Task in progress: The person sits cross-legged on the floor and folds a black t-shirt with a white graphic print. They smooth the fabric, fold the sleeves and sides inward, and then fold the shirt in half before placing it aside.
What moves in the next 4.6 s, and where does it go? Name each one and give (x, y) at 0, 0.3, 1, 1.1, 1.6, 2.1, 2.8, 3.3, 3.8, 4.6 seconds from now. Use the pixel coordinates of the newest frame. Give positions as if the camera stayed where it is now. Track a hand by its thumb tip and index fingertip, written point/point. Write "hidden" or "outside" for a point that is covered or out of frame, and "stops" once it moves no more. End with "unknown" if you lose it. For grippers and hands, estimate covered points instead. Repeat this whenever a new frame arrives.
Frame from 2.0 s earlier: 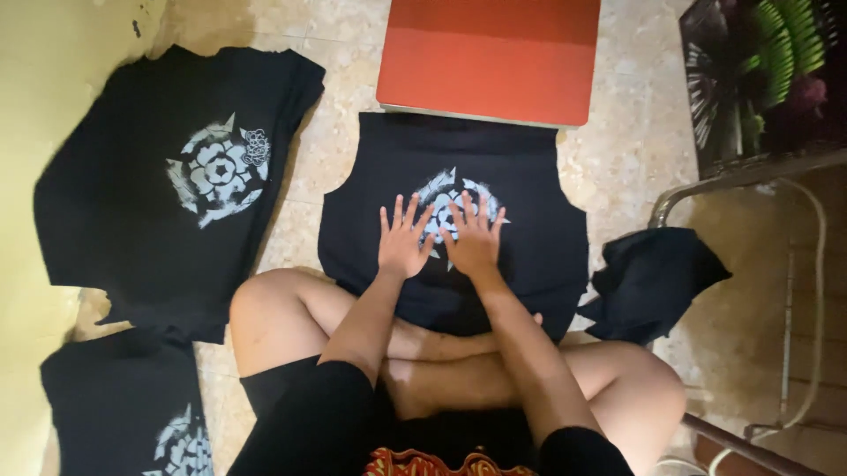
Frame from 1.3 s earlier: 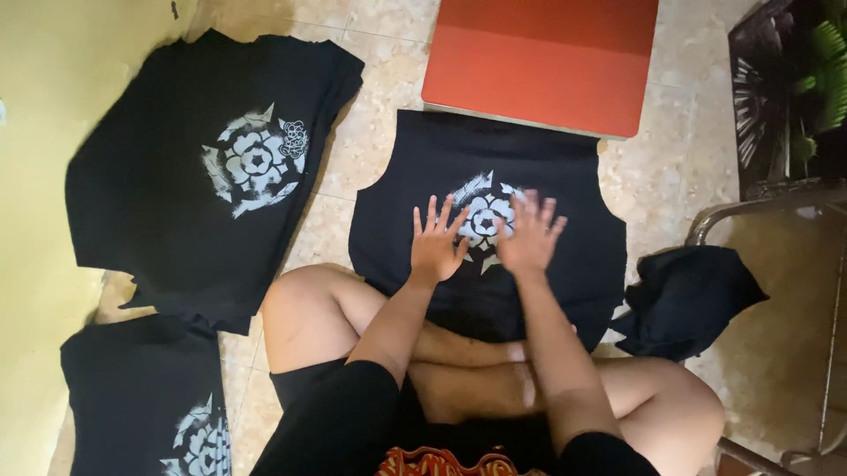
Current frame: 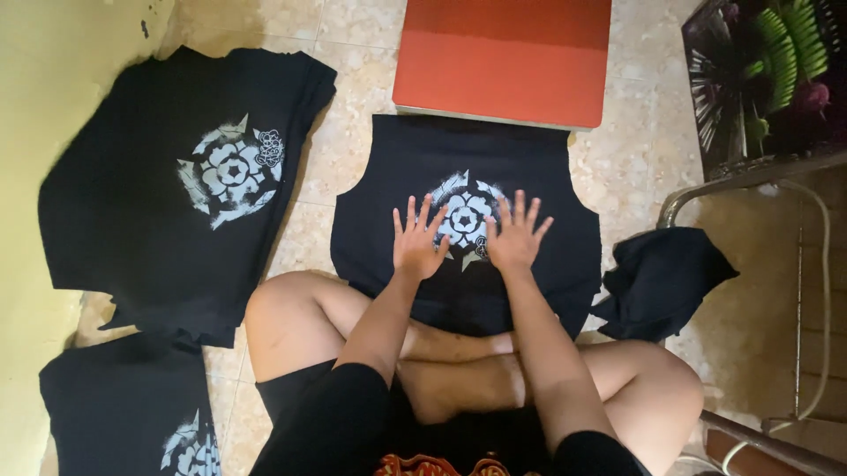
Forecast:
left hand: (447, 233)/(448, 205) (447, 232)/(447, 204) (445, 234)/(444, 206) (445, 234)/(444, 206) (448, 221)/(443, 200) (443, 210)/(441, 184) (422, 209)/(414, 183) (425, 214)/(420, 189) (430, 214)/(426, 189) (459, 234)/(454, 202)
right hand: (487, 217)/(503, 196) (473, 224)/(485, 198) (467, 219)/(476, 194) (446, 229)/(450, 204) (504, 208)/(526, 191) (494, 209)/(513, 187) (504, 215)/(524, 195) (503, 219)/(518, 200) (505, 215)/(523, 197) (464, 179)/(471, 159)

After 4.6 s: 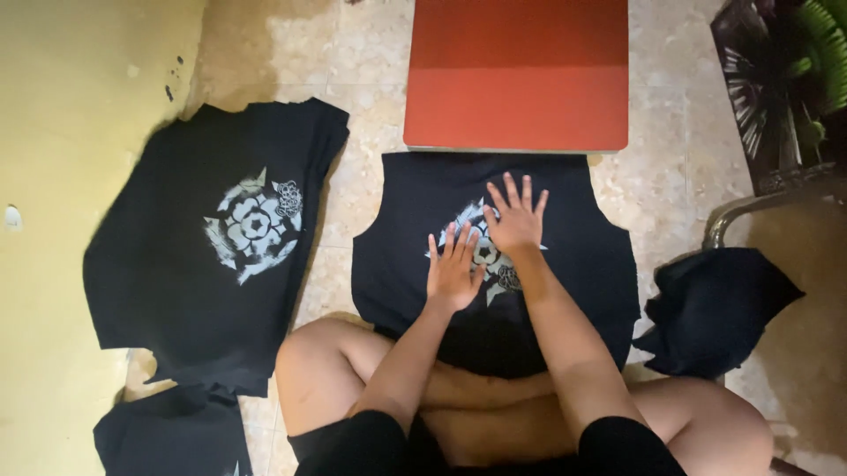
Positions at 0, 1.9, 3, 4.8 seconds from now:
black t-shirt piece with white flower print: (487, 255) (487, 255) (502, 215) (512, 194)
left hand: (482, 265)/(475, 232) (418, 248)/(391, 229) (317, 162)/(326, 153) (294, 177)/(271, 175)
right hand: (484, 206)/(490, 184) (583, 251)/(616, 227) (718, 192)/(736, 181) (763, 230)/(758, 208)

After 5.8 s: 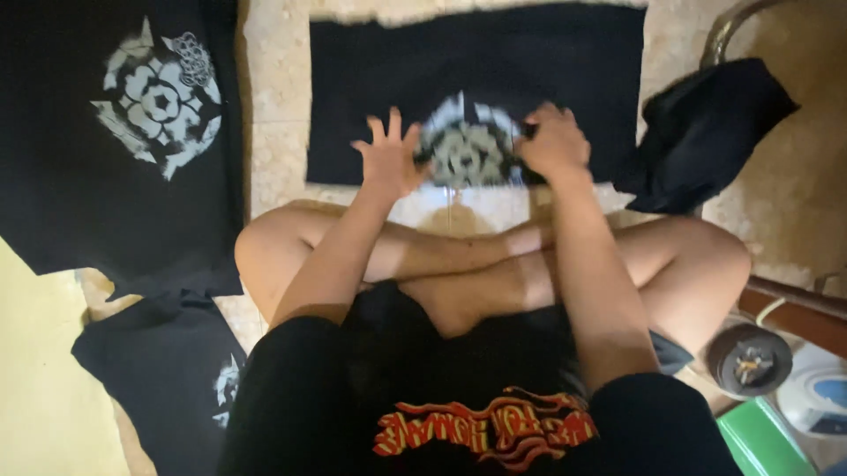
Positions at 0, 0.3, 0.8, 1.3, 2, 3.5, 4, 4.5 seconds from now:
left hand: (435, 163)/(416, 124) (385, 124)/(379, 117) (333, 41)/(342, 43) (312, 62)/(301, 42) (401, 43)/(386, 2) (429, 143)/(422, 156) (407, 140)/(400, 152) (414, 142)/(415, 151)
right hand: (518, 139)/(529, 117) (549, 100)/(570, 50) (575, 31)/(595, 8) (574, 60)/(600, 28) (503, 60)/(525, 10) (490, 154)/(483, 149) (505, 173)/(500, 149) (530, 159)/(522, 143)

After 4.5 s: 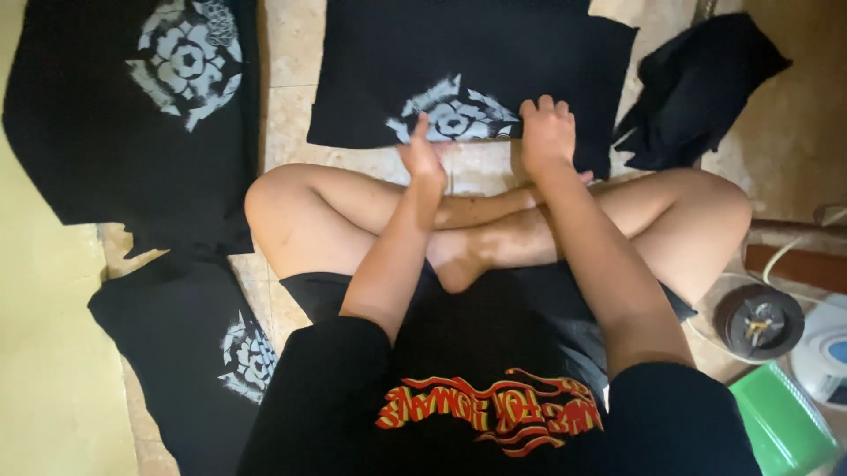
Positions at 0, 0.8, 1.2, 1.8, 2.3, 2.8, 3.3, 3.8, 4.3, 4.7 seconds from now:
black t-shirt piece with white flower print: (466, 82) (464, 82) (465, 79) (448, 31) (430, 66) (431, 91) (435, 76) (440, 95) (440, 96) (429, 82)
left hand: (423, 113)/(425, 126) (427, 118)/(445, 119) (436, 104)/(456, 100) (461, 64)/(451, 16) (464, 112)/(436, 31) (464, 147)/(440, 75) (406, 91)/(441, 43) (370, 105)/(458, 55) (362, 95)/(447, 54) (424, 86)/(429, 79)
right hand: (535, 128)/(527, 112) (549, 140)/(553, 128) (456, 132)/(457, 102) (481, 65)/(489, 1) (492, 95)/(500, 19) (501, 134)/(533, 44) (490, 130)/(507, 75) (465, 201)/(448, 124) (489, 202)/(439, 134) (477, 193)/(430, 130)

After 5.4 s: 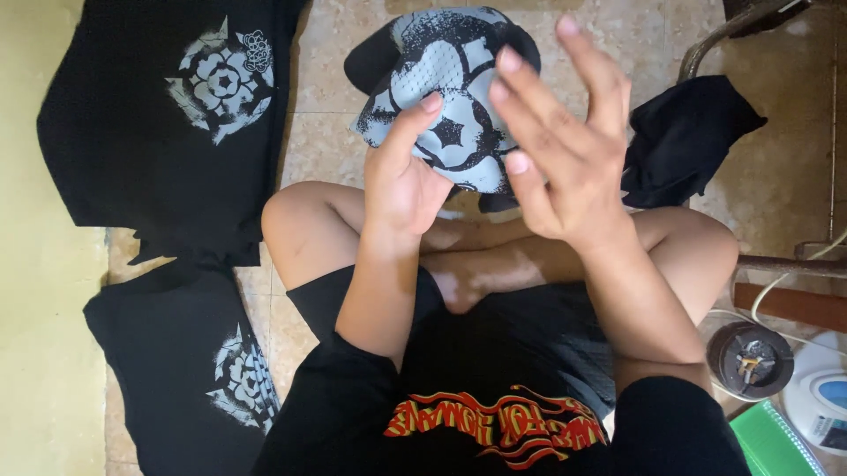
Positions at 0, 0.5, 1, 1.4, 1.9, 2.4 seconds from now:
left hand: (438, 97)/(454, 58) (437, 94)/(458, 64) (469, 117)/(454, 66) (472, 117)/(457, 68) (460, 109)/(445, 65) (472, 119)/(459, 74)
right hand: (515, 155)/(487, 91) (509, 169)/(484, 127) (504, 160)/(486, 114) (515, 155)/(496, 121) (493, 164)/(477, 131) (496, 160)/(485, 118)

